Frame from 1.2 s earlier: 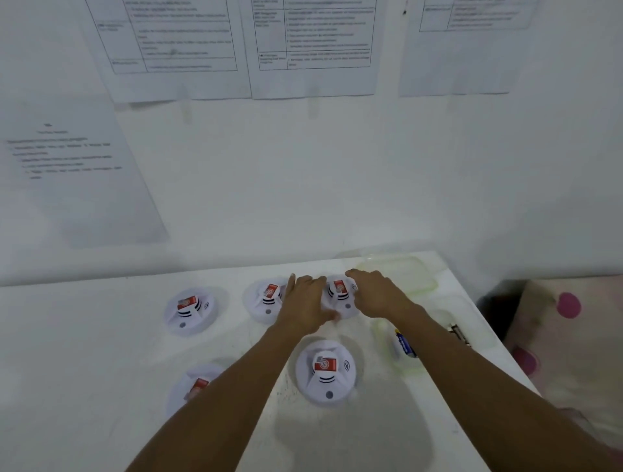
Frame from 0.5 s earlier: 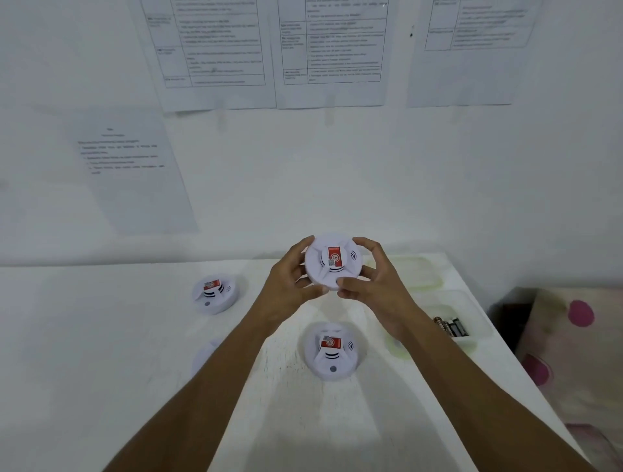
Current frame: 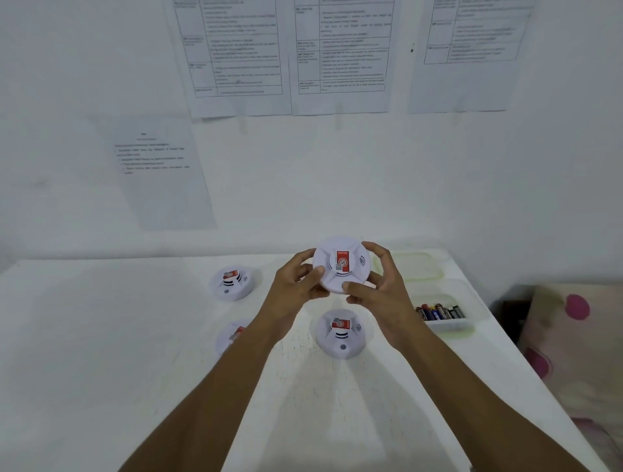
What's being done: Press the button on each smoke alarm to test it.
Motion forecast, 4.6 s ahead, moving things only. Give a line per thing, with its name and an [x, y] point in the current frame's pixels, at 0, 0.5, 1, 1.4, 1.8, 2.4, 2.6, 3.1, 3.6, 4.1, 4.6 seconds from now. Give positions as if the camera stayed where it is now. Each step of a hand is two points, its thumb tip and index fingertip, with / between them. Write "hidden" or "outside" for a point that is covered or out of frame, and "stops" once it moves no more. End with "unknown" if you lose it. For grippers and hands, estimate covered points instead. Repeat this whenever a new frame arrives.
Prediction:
white round smoke alarm with red label: [342, 264] [336, 273] [331, 273] [336, 279] [339, 280] [339, 279] [339, 277] [342, 272] [345, 270] stops
left hand: [325, 267]/[324, 252] [319, 272]/[320, 255] [315, 272]/[316, 255] [318, 277]/[319, 261] [320, 279]/[322, 263] [321, 277]/[322, 262] [321, 275]/[322, 262] [325, 271]/[325, 257] [328, 268]/[327, 254] stops
right hand: [343, 285]/[360, 246] [338, 291]/[356, 252] [347, 279]/[351, 253] [354, 277]/[356, 260] [357, 278]/[359, 262] [356, 276]/[359, 260] [356, 275]/[359, 259] [359, 270]/[361, 254] [362, 268]/[364, 252] stops

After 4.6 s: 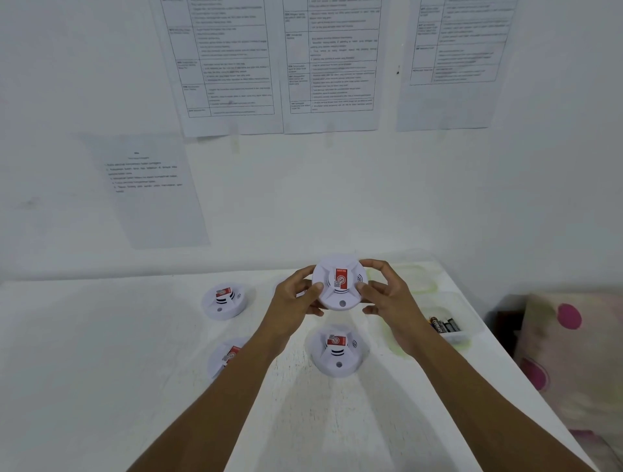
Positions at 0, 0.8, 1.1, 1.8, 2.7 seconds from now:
left hand: [322, 282]/[323, 267] [339, 306]/[328, 274] [340, 308]/[330, 287] [339, 303]/[332, 279] [259, 376]/[254, 339]
right hand: [356, 281]/[358, 264] [352, 305]/[352, 263] [356, 311]/[354, 285] [357, 307]/[355, 293] [321, 376]/[323, 328]

